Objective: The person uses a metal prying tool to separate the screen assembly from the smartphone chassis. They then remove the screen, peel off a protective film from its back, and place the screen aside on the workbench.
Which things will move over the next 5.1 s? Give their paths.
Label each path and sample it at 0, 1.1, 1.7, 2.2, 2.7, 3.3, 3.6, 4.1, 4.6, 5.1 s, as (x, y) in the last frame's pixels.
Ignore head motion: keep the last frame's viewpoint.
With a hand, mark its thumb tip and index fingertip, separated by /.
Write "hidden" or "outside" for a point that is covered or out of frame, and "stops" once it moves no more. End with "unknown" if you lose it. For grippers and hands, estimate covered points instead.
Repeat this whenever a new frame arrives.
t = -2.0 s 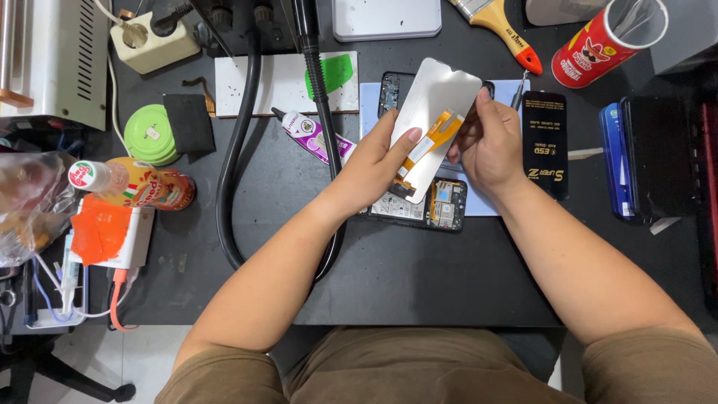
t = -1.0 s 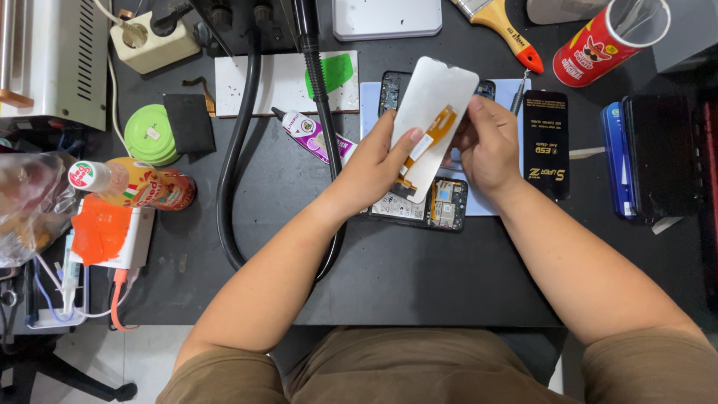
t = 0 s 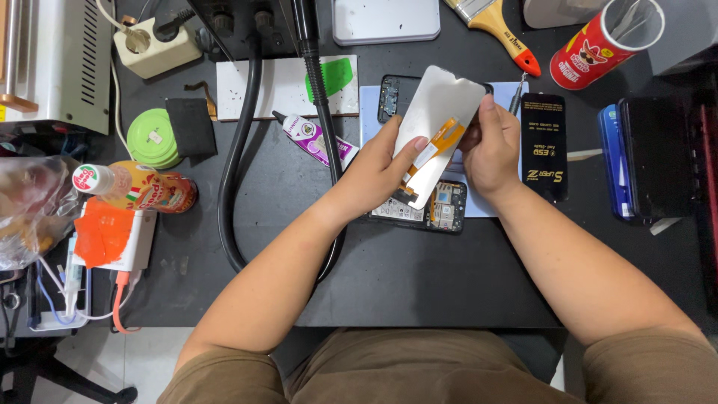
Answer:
smartphone screen assembly with silver back and orange flex cable: (434, 136) (438, 138) (430, 132) (422, 119) (415, 116) (408, 98) (416, 91) (423, 100) (428, 106) (434, 106)
left hand: (424, 141)/(416, 141) (427, 143)/(416, 141) (419, 137)/(415, 136) (408, 135)/(412, 121) (418, 137)/(406, 106) (407, 136)/(394, 90) (413, 150)/(400, 88) (413, 151)/(409, 98) (417, 158)/(414, 103) (420, 157)/(417, 104)
right hand: (491, 95)/(460, 110) (501, 98)/(458, 108) (479, 109)/(448, 119) (449, 122)/(445, 115) (444, 127)/(446, 98) (412, 154)/(424, 121) (424, 146)/(447, 105) (423, 149)/(443, 121) (422, 156)/(443, 118) (421, 154)/(446, 125)

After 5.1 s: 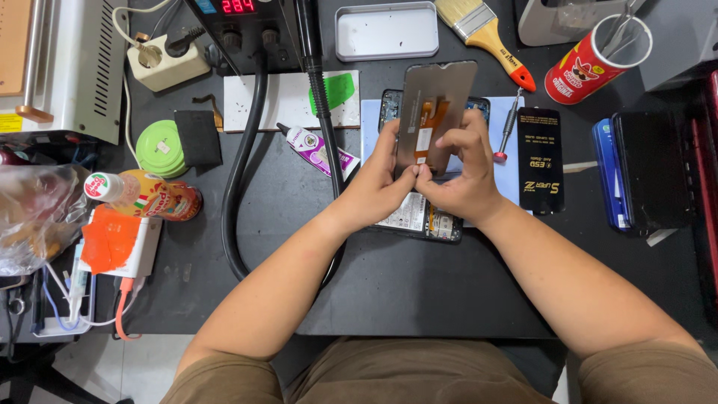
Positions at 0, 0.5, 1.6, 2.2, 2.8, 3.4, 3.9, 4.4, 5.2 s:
smartphone screen assembly with silver back and orange flex cable: (431, 121) (400, 104) (364, 114) (363, 112) (363, 113) (374, 119) stops
left hand: (419, 170)/(415, 119) (406, 157)/(388, 106) (392, 132)/(367, 105) (389, 129)/(364, 102) (387, 126)/(361, 98) (399, 142)/(375, 111) stops
right hand: (420, 166)/(442, 139) (417, 170)/(443, 123) (427, 156)/(423, 155) (427, 156)/(429, 153) (445, 150)/(446, 159) (428, 156)/(426, 162) (427, 161)/(419, 163) (426, 159)/(418, 167) (425, 159)/(411, 167)

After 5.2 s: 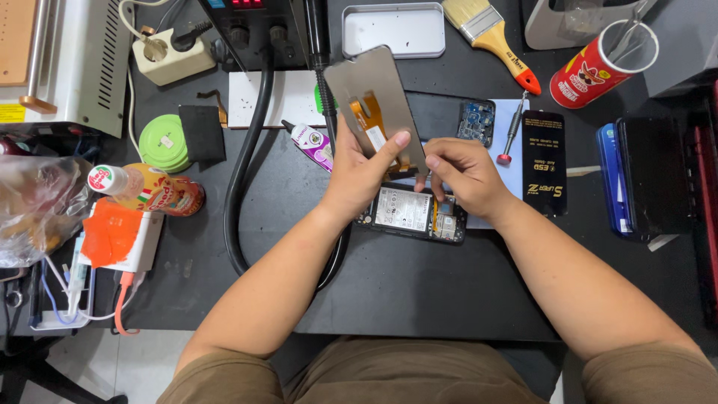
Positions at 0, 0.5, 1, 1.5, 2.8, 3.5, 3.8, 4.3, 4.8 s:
smartphone screen assembly with silver back and orange flex cable: (377, 114) (371, 109) (373, 112) (375, 113) (368, 109) (373, 110) (367, 106) (371, 110) (404, 132)
left hand: (403, 137)/(378, 106) (399, 133)/(373, 104) (401, 136)/(374, 102) (402, 136)/(376, 102) (395, 129)/(367, 96) (401, 132)/(370, 98) (395, 128)/(363, 96) (398, 132)/(369, 99) (421, 156)/(400, 106)
right hand: (428, 158)/(414, 165) (427, 158)/(411, 162) (427, 155)/(412, 162) (428, 154)/(415, 167) (424, 164)/(413, 169) (425, 151)/(425, 150) (426, 151)/(428, 155) (430, 153)/(428, 150) (442, 147)/(429, 163)

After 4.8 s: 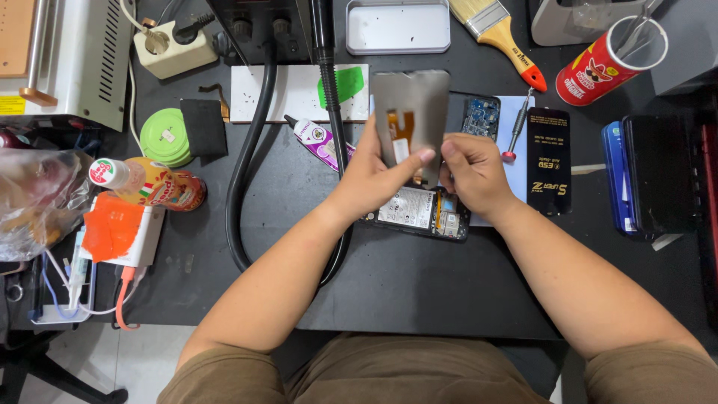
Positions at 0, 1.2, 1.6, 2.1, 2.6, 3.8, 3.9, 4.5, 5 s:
smartphone screen assembly with silver back and orange flex cable: (409, 130) (429, 153) (435, 156) (435, 161) (404, 133) (431, 153) (426, 150) stops
left hand: (426, 154)/(406, 104) (440, 178)/(431, 131) (439, 179)/(434, 127) (442, 187)/(440, 142) (419, 146)/(402, 107) (421, 153)/(430, 128) (416, 146)/(426, 124) (415, 147)/(424, 126) (410, 142)/(421, 122)
right hand: (447, 146)/(433, 162) (481, 121)/(444, 138) (489, 117)/(447, 133) (495, 118)/(450, 135) (454, 163)/(455, 173) (449, 141)/(488, 97) (434, 162)/(478, 101) (447, 143)/(477, 108) (469, 135)/(487, 110)

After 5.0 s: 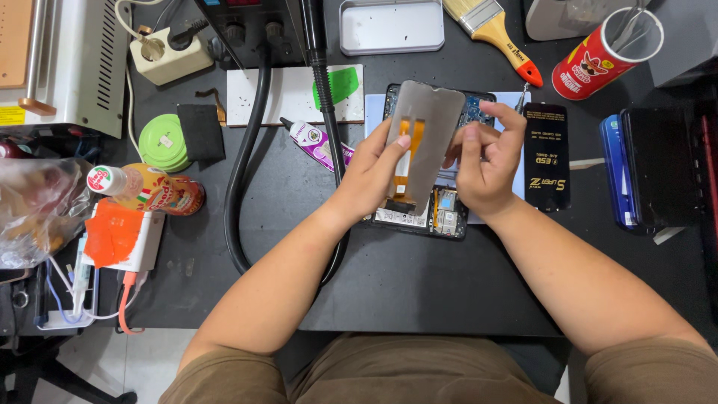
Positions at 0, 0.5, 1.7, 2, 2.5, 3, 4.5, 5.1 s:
smartphone screen assembly with silver back and orange flex cable: (420, 147) (423, 149) (433, 164) (433, 164) (431, 167) (424, 176) (431, 165) (435, 161)
left hand: (406, 140)/(417, 120) (408, 144)/(419, 125) (436, 172)/(437, 147) (436, 173)/(439, 147) (414, 148)/(434, 143) (408, 147)/(410, 176) (418, 146)/(415, 138) (402, 127)/(417, 132)
right hand: (465, 132)/(482, 106) (452, 138)/(474, 106) (451, 135)/(462, 115) (451, 135)/(462, 115) (448, 137)/(457, 114) (439, 147)/(448, 121) (449, 136)/(456, 112) (458, 132)/(466, 110)

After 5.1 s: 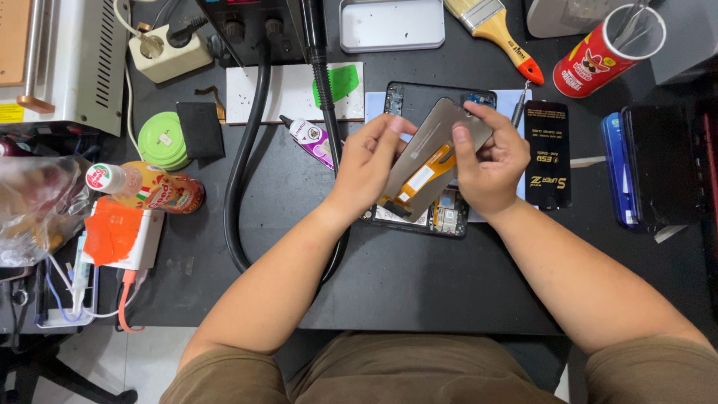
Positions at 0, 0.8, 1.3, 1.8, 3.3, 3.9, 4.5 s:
left hand: (402, 126)/(417, 131) (432, 157)/(430, 140) (436, 164)/(434, 148) (435, 164)/(431, 153) (437, 171)/(430, 164) (438, 170)/(432, 163) (430, 156)/(422, 152)
right hand: (458, 131)/(466, 109) (445, 138)/(463, 104) (473, 128)/(482, 106) (448, 146)/(454, 105) (444, 147)/(460, 131) (444, 145)/(461, 127) (467, 119)/(476, 123)

